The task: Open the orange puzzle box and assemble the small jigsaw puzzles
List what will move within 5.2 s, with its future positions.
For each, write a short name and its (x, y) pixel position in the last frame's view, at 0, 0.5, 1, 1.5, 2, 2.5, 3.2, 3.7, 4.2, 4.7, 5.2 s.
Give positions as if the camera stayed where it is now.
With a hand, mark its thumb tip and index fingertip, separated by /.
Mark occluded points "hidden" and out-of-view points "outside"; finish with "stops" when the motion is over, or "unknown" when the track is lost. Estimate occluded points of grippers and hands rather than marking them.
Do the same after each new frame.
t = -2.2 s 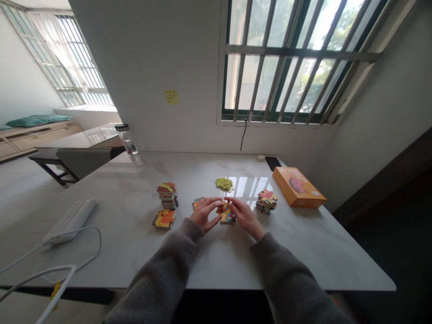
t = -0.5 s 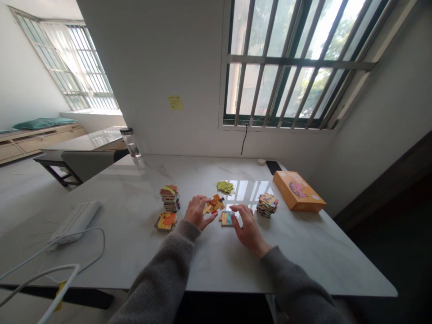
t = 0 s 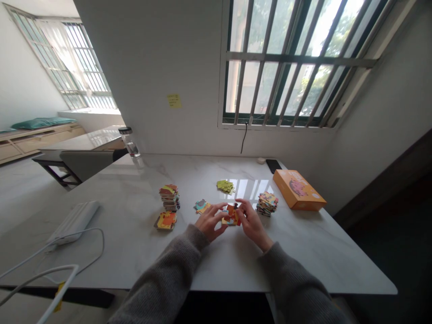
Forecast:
red-orange puzzle piece: (231, 215) (229, 214) (268, 195) stops
gray, teal and yellow puzzle piece: (202, 207) (202, 207) (202, 207) (203, 206) (223, 211) (232, 217) (233, 223) (248, 210) (244, 221) (249, 234) (247, 239)
left hand: (225, 223)/(229, 219) (224, 223)/(226, 216) (203, 208)/(201, 198) (203, 211)/(200, 201) (219, 218)/(219, 207) (227, 227)/(229, 209) (229, 232)/(231, 210) (229, 226)/(228, 208) (221, 221)/(225, 208) (222, 225)/(228, 215) (221, 225)/(230, 217)
right hand: (238, 209)/(235, 201) (231, 222)/(231, 210) (270, 200)/(274, 195) (271, 202)/(272, 196) (237, 215)/(235, 205) (241, 210)/(235, 208) (239, 213)/(234, 213) (257, 204)/(253, 202) (251, 211)/(246, 210) (250, 218)/(246, 220) (243, 224)/(240, 214)

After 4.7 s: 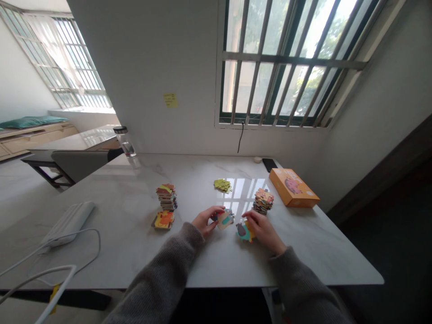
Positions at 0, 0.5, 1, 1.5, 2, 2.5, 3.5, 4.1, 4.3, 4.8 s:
gray, teal and yellow puzzle piece: (246, 231) (244, 236) (244, 236) (244, 236) (247, 239) (234, 221) (236, 220) (263, 194) stops
left hand: (219, 223)/(225, 213) (219, 223)/(227, 215) (222, 222)/(225, 207) (224, 221)/(224, 212) (225, 222)/(226, 212) (231, 218)/(230, 209) (226, 211)/(226, 208) (219, 213)/(221, 209) (222, 217)/(221, 204) (225, 220)/(226, 205)
right hand: (246, 215)/(243, 218) (240, 222)/(237, 212) (231, 210)/(229, 205) (245, 214)/(238, 210) (253, 243)/(253, 232) (240, 223)/(245, 226) (241, 226)/(241, 216) (266, 198)/(266, 193) (265, 201)/(264, 194) (228, 215)/(225, 209)

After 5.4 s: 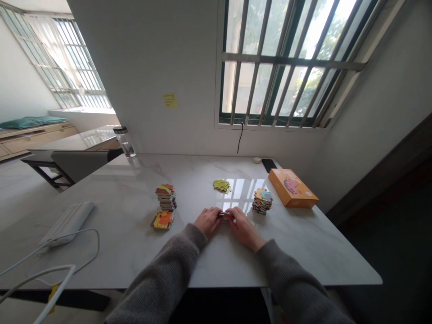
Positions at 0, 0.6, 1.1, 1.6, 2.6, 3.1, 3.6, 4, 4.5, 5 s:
cream, pink and teal puzzle piece: (225, 214) (225, 213) (226, 217) (162, 215) (164, 221) stops
small pile of green-backed puzzle pieces: (221, 185) (221, 185) (221, 185) (221, 185) (221, 185) (221, 185) (217, 187) (208, 222) (212, 225) (212, 220)
left hand: (221, 217)/(222, 216) (222, 219)/(226, 208) (221, 218)/(218, 208) (164, 210)/(160, 203) (163, 217)/(167, 212) (207, 217)/(211, 218) (205, 218)/(209, 218) (208, 221)/(209, 209) (214, 235)/(215, 211) (215, 226)/(213, 221)
right hand: (230, 219)/(225, 215) (229, 218)/(224, 212) (228, 212)/(227, 209) (223, 218)/(221, 209) (222, 221)/(218, 211) (221, 200)/(218, 193) (216, 189)/(215, 186) (213, 221)/(207, 217) (216, 224)/(212, 214) (217, 214)/(216, 205)

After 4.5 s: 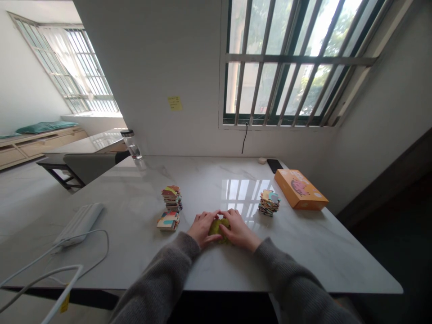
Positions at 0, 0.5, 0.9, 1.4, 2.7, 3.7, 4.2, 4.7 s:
small pile of green-backed puzzle pieces: (218, 227) (218, 222) (220, 221) (224, 219) hidden hidden hidden hidden
orange and brown puzzle piece: hidden hidden hidden hidden (228, 230) (232, 225) (231, 218) (218, 212)
left hand: (220, 237)/(221, 213) (221, 227)/(218, 222) (218, 225)/(218, 222) (218, 228)/(220, 222) (206, 218)/(202, 210) (208, 218)/(207, 211) (211, 212)/(207, 207) (218, 218)/(214, 211)
right hand: (222, 226)/(217, 215) (223, 216)/(222, 207) (225, 226)/(220, 215) (225, 217)/(221, 206) (228, 222)/(225, 217) (228, 235)/(230, 220) (233, 213)/(230, 208) (227, 217)/(222, 207)

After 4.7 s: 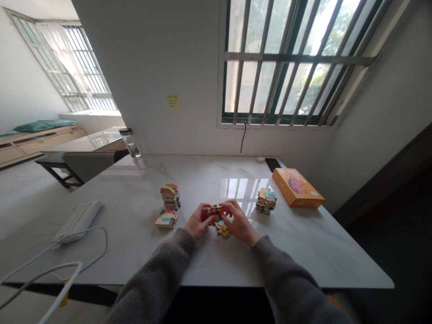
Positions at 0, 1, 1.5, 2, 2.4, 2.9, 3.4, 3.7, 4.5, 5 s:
orange and brown puzzle piece: (216, 210) (209, 207) (207, 210) stops
teal puzzle piece with yellow corner: (224, 222) (224, 216) (234, 201) (227, 204) (219, 211) (225, 205) (269, 193) stops
left hand: (216, 216)/(211, 208) (207, 210)/(204, 202) (203, 211)/(203, 205) (204, 212)/(202, 210) (215, 212)/(215, 205) (211, 211)/(212, 201) (215, 219)/(219, 218) (217, 227)/(221, 219) (219, 226)/(220, 220) (223, 228)/(224, 227)
right hand: (224, 214)/(220, 205) (230, 214)/(228, 215) (235, 204)/(234, 195) (230, 207)/(230, 198) (223, 216)/(220, 205) (231, 215)/(229, 202) (268, 198)/(270, 192) (269, 199)/(269, 193) (232, 224)/(227, 216) (232, 212)/(231, 207)

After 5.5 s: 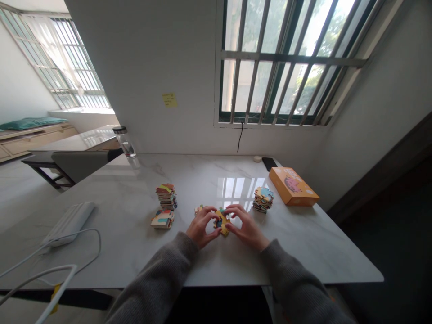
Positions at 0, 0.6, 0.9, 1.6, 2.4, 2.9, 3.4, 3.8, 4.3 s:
yellow puzzle piece with blue patch: (222, 216) (258, 193) (265, 192) (264, 193) (264, 193) (264, 193) (264, 193) hidden hidden
yellow puzzle piece: (225, 229) (225, 229) (225, 229) (224, 224) (224, 223) (228, 228) (226, 222) (265, 191) (264, 192)
right hand: (227, 223)/(225, 212) (256, 203)/(259, 194) (268, 198)/(270, 191) (225, 237)/(223, 223) (232, 225)/(228, 216) (231, 218)/(231, 219) (230, 227)/(230, 216) (268, 196)/(270, 191) (267, 196)/(268, 190)

